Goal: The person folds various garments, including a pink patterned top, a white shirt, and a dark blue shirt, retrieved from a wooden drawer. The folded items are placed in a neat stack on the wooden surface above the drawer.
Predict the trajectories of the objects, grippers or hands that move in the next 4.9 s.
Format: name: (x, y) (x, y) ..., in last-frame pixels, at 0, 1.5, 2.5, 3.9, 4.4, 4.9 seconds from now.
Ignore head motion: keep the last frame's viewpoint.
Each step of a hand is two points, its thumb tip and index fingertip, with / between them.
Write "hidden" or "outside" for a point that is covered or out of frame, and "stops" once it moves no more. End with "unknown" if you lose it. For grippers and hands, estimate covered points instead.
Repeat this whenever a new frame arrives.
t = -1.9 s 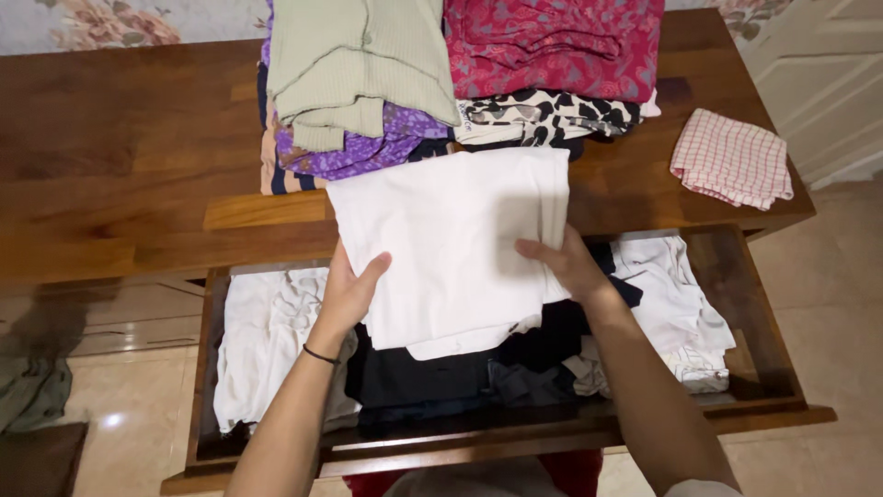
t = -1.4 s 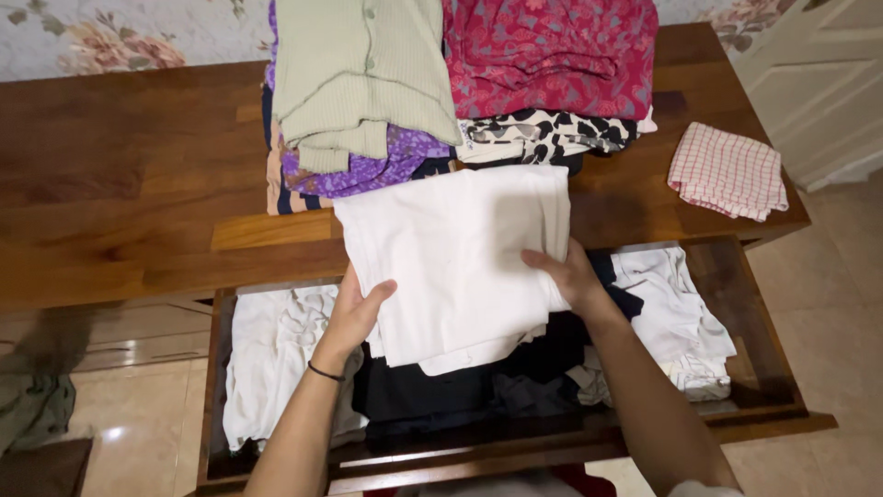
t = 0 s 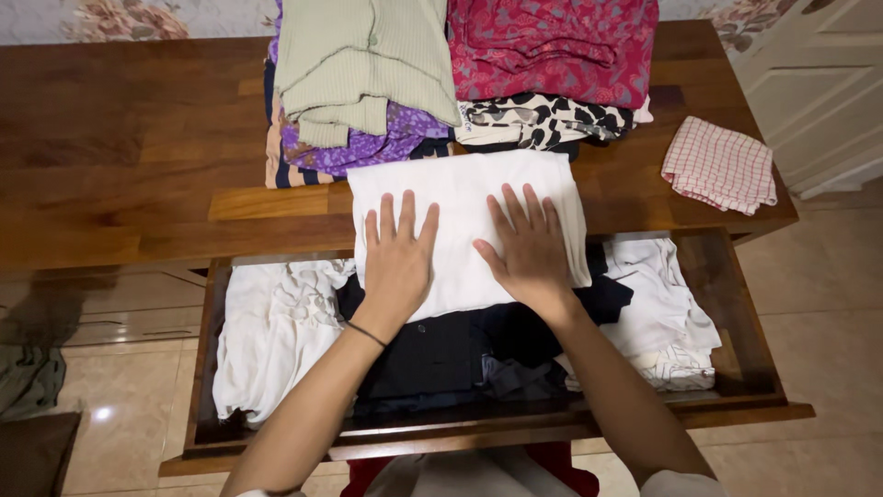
folded white garment: (466, 232) (502, 226) (566, 153) (559, 55) (549, 51) (567, 29)
left hand: (422, 245)/(432, 203) (426, 241)/(402, 214) (471, 153)/(455, 105) (565, 20)/outside (542, 24)/outside (527, 135)/(571, 67)
right hand: (477, 243)/(494, 198) (577, 199)/(609, 172) (657, 173)/(674, 149) (552, 42)/(568, 11) (574, 27)/(612, 10) (591, 124)/(651, 30)

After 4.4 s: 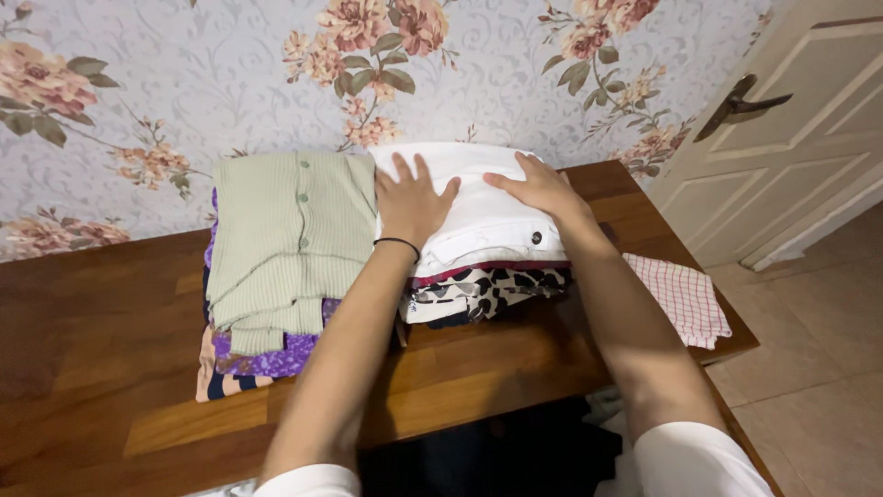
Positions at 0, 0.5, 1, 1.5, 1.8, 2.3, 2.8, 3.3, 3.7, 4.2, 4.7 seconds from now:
left hand: (459, 185)/(414, 152) (464, 298)/(490, 239) (459, 278)/(489, 238) (471, 319)/(482, 265) (466, 381)/(451, 334) (421, 480)/(409, 426) outside/(427, 477) outside/(435, 490) outside (318, 490)/(317, 485) (247, 496)/(248, 496)
right hand: (490, 180)/(523, 155) (525, 283)/(558, 194) (535, 296)/(549, 231) (522, 324)/(542, 259) (483, 372)/(496, 312) (419, 478)/(419, 418) outside outside (483, 472)/(478, 474) (535, 430)/(519, 433) (513, 422)/(505, 423)

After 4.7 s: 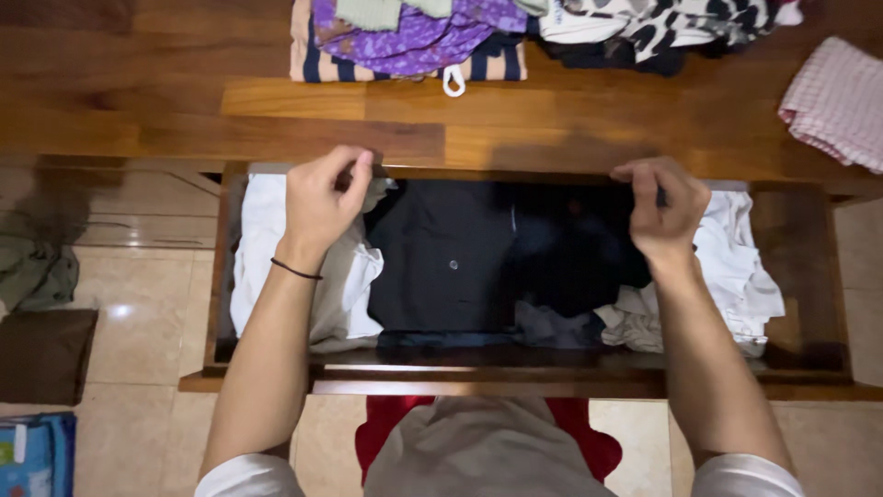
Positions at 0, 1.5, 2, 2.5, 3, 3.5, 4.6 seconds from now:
left hand: (368, 155)/(366, 158) (372, 162)/(369, 166) (371, 160)/(367, 163) (384, 168)/(380, 173) (393, 171)/(389, 176) (441, 235)/(427, 204) (521, 181)/(514, 159)
right hand: (642, 163)/(624, 169) (640, 168)/(621, 178) (713, 184)/(679, 198) (700, 261)/(681, 276) (680, 290)/(673, 306) (579, 259)/(589, 284) (631, 193)/(650, 155)

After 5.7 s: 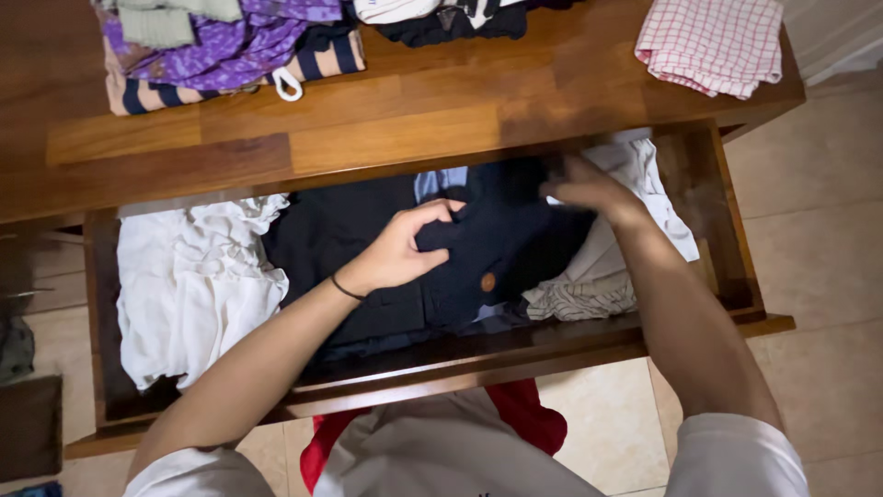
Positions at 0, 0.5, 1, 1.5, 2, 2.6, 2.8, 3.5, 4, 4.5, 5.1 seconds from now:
navy top with brown button: (499, 235) (391, 283) (344, 307) (386, 261) (396, 248) (423, 245) (424, 249) (399, 241) (365, 241) (306, 259) (335, 251)
left hand: (445, 254)/(449, 228) (344, 255)/(348, 238) (365, 258)/(373, 217) (338, 293)/(364, 230) (301, 258)/(308, 242) (292, 225)/(298, 216) (303, 210)/(304, 232) (346, 248)/(336, 201) (303, 190)/(309, 166) (243, 189)/(260, 160) (262, 198)/(278, 167)
right hand: (543, 191)/(540, 147) (494, 240)/(503, 191) (404, 299)/(410, 267) (458, 235)/(448, 183) (485, 217)/(481, 160) (501, 205)/(486, 168) (502, 207)/(478, 171) (504, 196)/(475, 171) (452, 195)/(449, 177) (374, 312)/(363, 285) (430, 251)/(416, 229)

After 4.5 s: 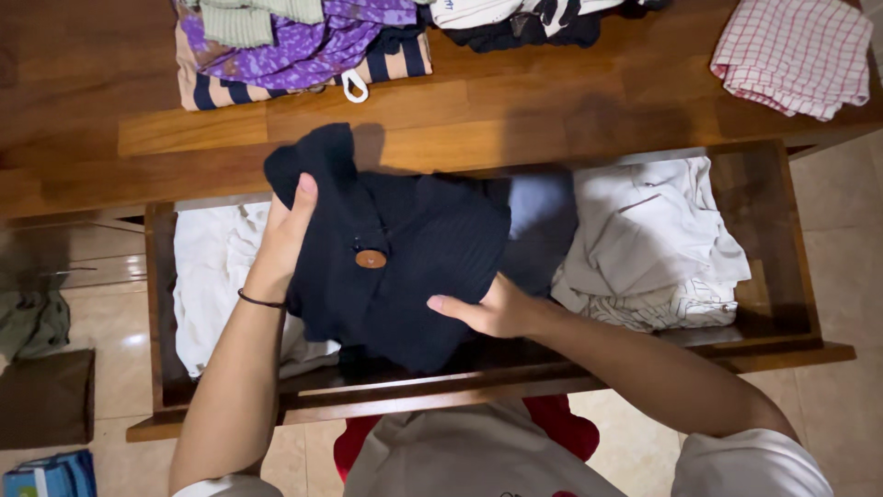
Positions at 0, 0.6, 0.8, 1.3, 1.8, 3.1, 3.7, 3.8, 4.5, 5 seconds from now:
navy top with brown button: (393, 255) (420, 244) (439, 233) (417, 236) (457, 214) (396, 205) (112, 125) (64, 107) outside outside
left hand: (307, 177)/(318, 147) (326, 187)/(337, 155) (346, 228)/(375, 181) (377, 227)/(376, 181) (403, 222)/(400, 185) (357, 234)/(341, 160) (97, 138)/(88, 86) (41, 108)/(34, 62) outside outside
right hand: (433, 308)/(422, 280) (488, 248)/(472, 224) (526, 215)/(507, 194) (475, 274)/(462, 226) (540, 212)/(528, 167) (469, 206)/(475, 172) (186, 150)/(178, 68) (144, 109)/(141, 32) (132, 8)/outside (120, 7)/outside

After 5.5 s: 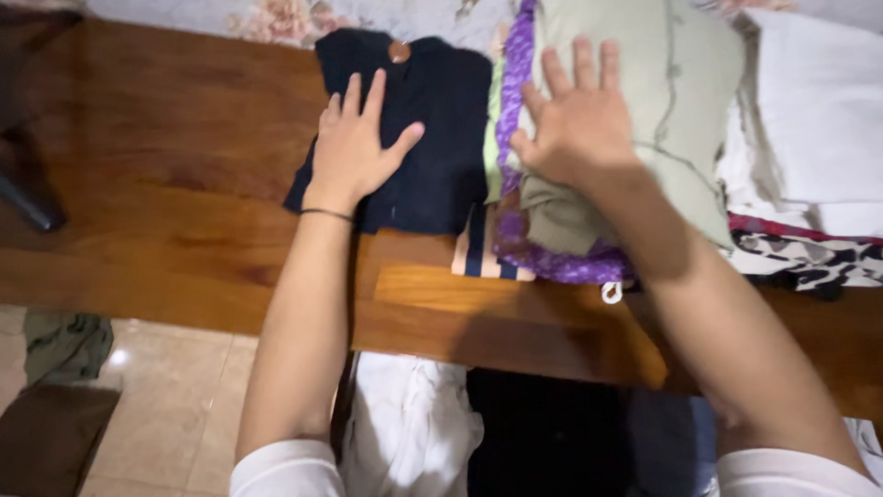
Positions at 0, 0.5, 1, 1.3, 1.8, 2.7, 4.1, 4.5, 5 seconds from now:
navy top with brown button: (407, 135) (387, 118) stops
pink checked cloth: outside outside outside outside outside outside outside (816, 342) (815, 345)
left hand: (418, 131)/(378, 72) (403, 121)/(363, 51) (400, 96)/(366, 33) (405, 104)/(363, 43) (420, 107)/(380, 50) (712, 144)/(730, 40) (797, 342)/(850, 277) (765, 340)/(787, 305) (666, 383)/(689, 346)
right hand: (513, 133)/(527, 79) (465, 98)/(486, 34) (421, 126)/(457, 75) (412, 114)/(434, 53) (416, 146)/(440, 59) outside (866, 347)/outside (706, 392)/(775, 310) (814, 402)/(814, 353)

